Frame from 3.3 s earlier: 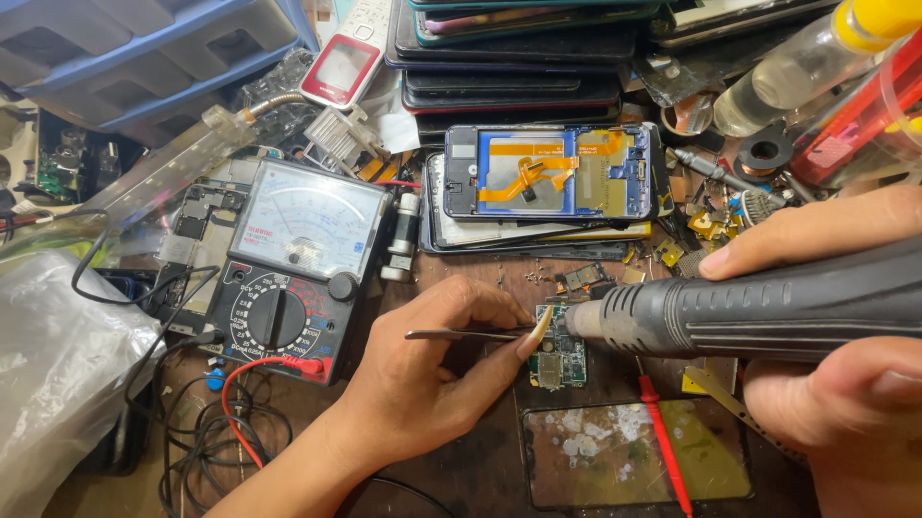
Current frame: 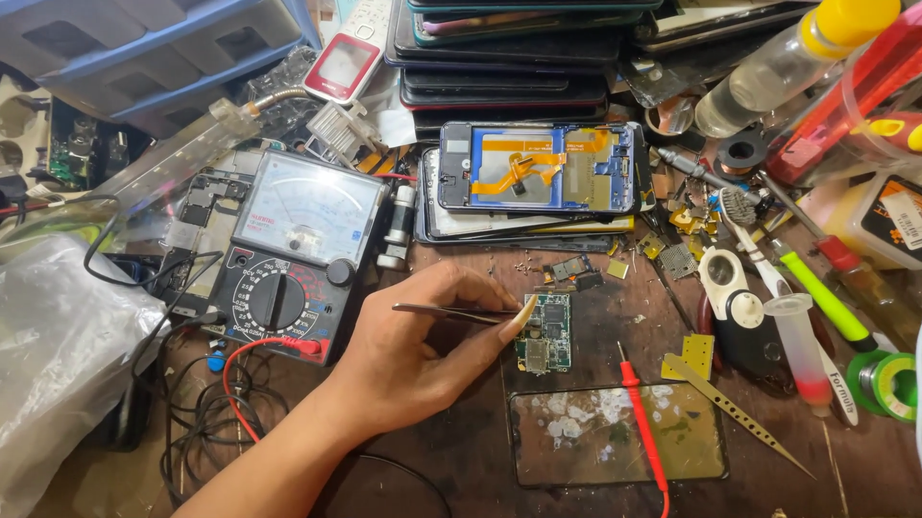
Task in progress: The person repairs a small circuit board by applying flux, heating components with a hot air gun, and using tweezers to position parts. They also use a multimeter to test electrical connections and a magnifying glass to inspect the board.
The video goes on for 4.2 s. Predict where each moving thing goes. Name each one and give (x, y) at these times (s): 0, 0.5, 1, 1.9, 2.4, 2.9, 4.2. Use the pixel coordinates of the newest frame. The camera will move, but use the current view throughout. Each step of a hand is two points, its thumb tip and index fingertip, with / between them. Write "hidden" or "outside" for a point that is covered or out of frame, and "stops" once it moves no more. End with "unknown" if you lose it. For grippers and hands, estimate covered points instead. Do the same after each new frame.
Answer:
metal tweezers: (454, 314) (457, 313) (452, 314) (419, 311) (428, 319) (428, 316) (467, 311)
white and black magnifying glass: (739, 309) (739, 309) (739, 309) (739, 309) (739, 309) (745, 328) hidden
left hand: (517, 323)/(505, 312) (520, 322)/(508, 311) (517, 322)/(505, 311) (484, 309)/(472, 295) (490, 318)/(480, 303) (491, 316)/(481, 301) (505, 318)/(484, 294)

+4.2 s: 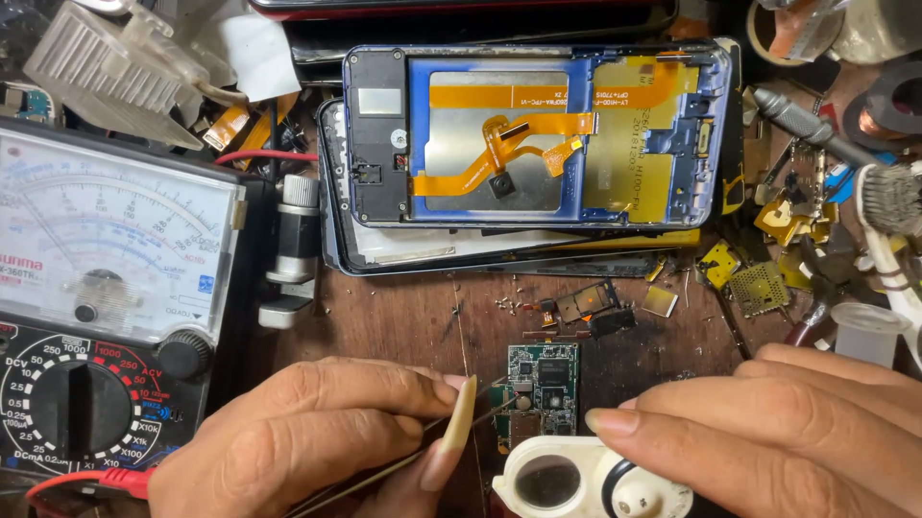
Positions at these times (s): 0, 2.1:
metal tweezers: (392, 468) (429, 482)
left hand: (465, 458)/(422, 438) (498, 464)/(449, 454)

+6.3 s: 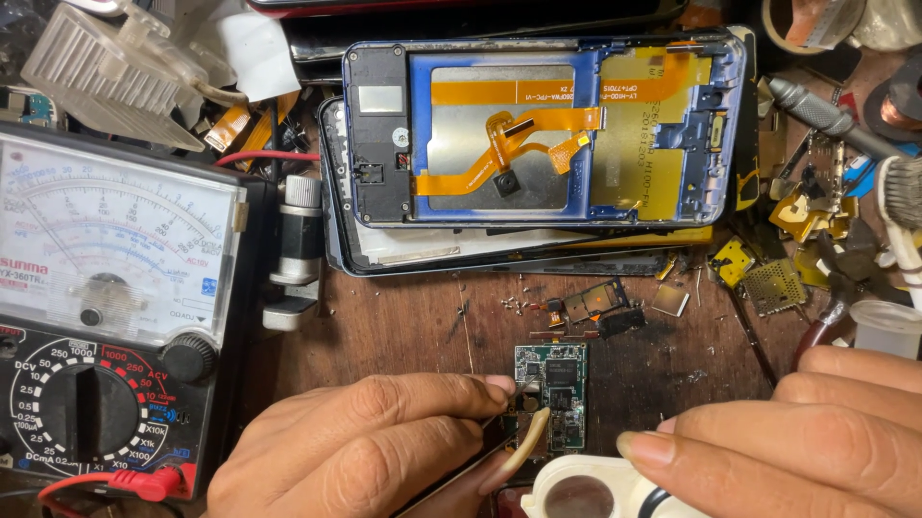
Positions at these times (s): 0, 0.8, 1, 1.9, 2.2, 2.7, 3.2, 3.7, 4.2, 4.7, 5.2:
metal tweezers: (449, 481) outside outside outside outside outside outside outside outside outside outside
small green circuit board: (550, 396) (550, 396) (550, 396) (550, 396) (550, 396) (550, 396) (550, 396) (550, 396) (550, 396) (550, 396) (536, 419)
white and black magnifying glass: hidden hidden (740, 383) (780, 328) (915, 329) outside outside outside stops
left hand: (539, 446)/(500, 435) (521, 471)/(483, 458) (527, 470)/(484, 457) (485, 499)/(443, 483) outside/(429, 510) outside outside outside outside outside outside

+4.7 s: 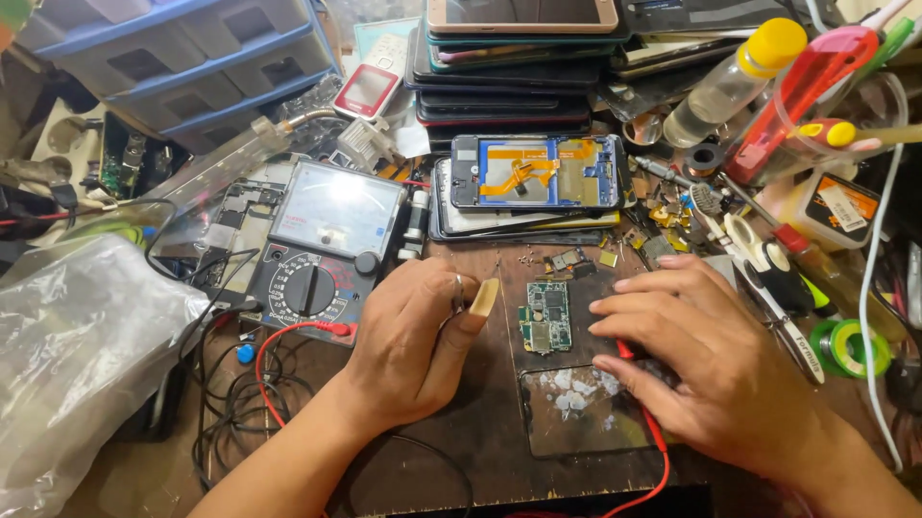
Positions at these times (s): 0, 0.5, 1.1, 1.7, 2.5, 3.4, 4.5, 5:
metal tweezers: (461, 292) (464, 267) (450, 276) (505, 343) (506, 335) (498, 322) stops
left hand: (473, 311)/(470, 308) (456, 283)/(479, 254) (463, 280)/(457, 291) (538, 349)/(510, 311) (535, 331)/(506, 316) (522, 317)/(499, 299) (526, 323)/(500, 305) (526, 325)/(502, 304)
right hand: (598, 361)/(601, 333) (574, 312)/(520, 285) (563, 335)/(548, 285) (573, 339)/(580, 253) (574, 339)/(586, 242) (574, 340)/(589, 246) (573, 336)/(581, 242) (574, 335)/(580, 244)

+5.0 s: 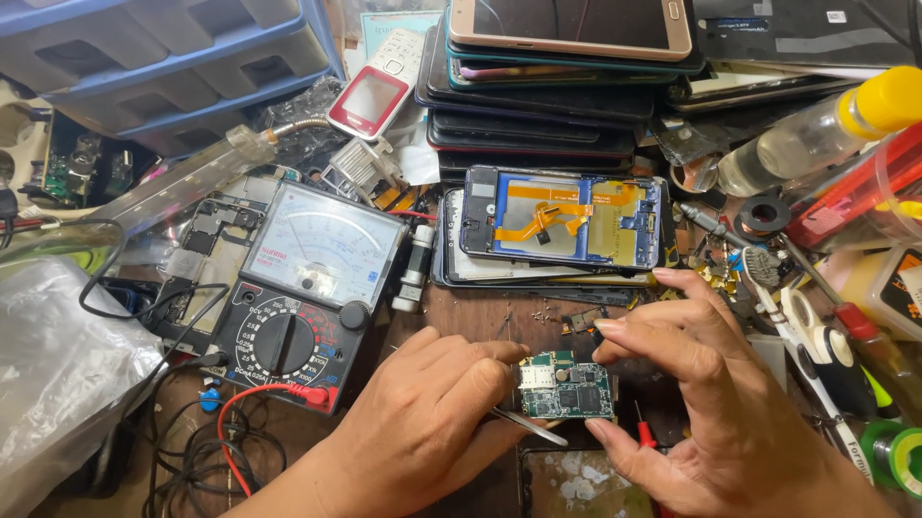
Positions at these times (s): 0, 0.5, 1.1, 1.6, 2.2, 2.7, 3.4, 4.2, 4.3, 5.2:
left hand: (539, 415)/(512, 386) (544, 418)/(513, 384) (542, 418)/(511, 385) (545, 419)/(507, 391) (546, 424)/(510, 388) (547, 425)/(508, 389) (554, 427)/(493, 403) (550, 427)/(503, 396) (549, 428)/(504, 394) (547, 419)/(490, 401)
right hand: (593, 420)/(616, 331) (591, 416)/(625, 337) (589, 419)/(623, 338) (591, 419)/(623, 331) (591, 416)/(618, 327) (590, 415)/(616, 329) (589, 419)/(620, 338) (586, 408)/(595, 329) stops

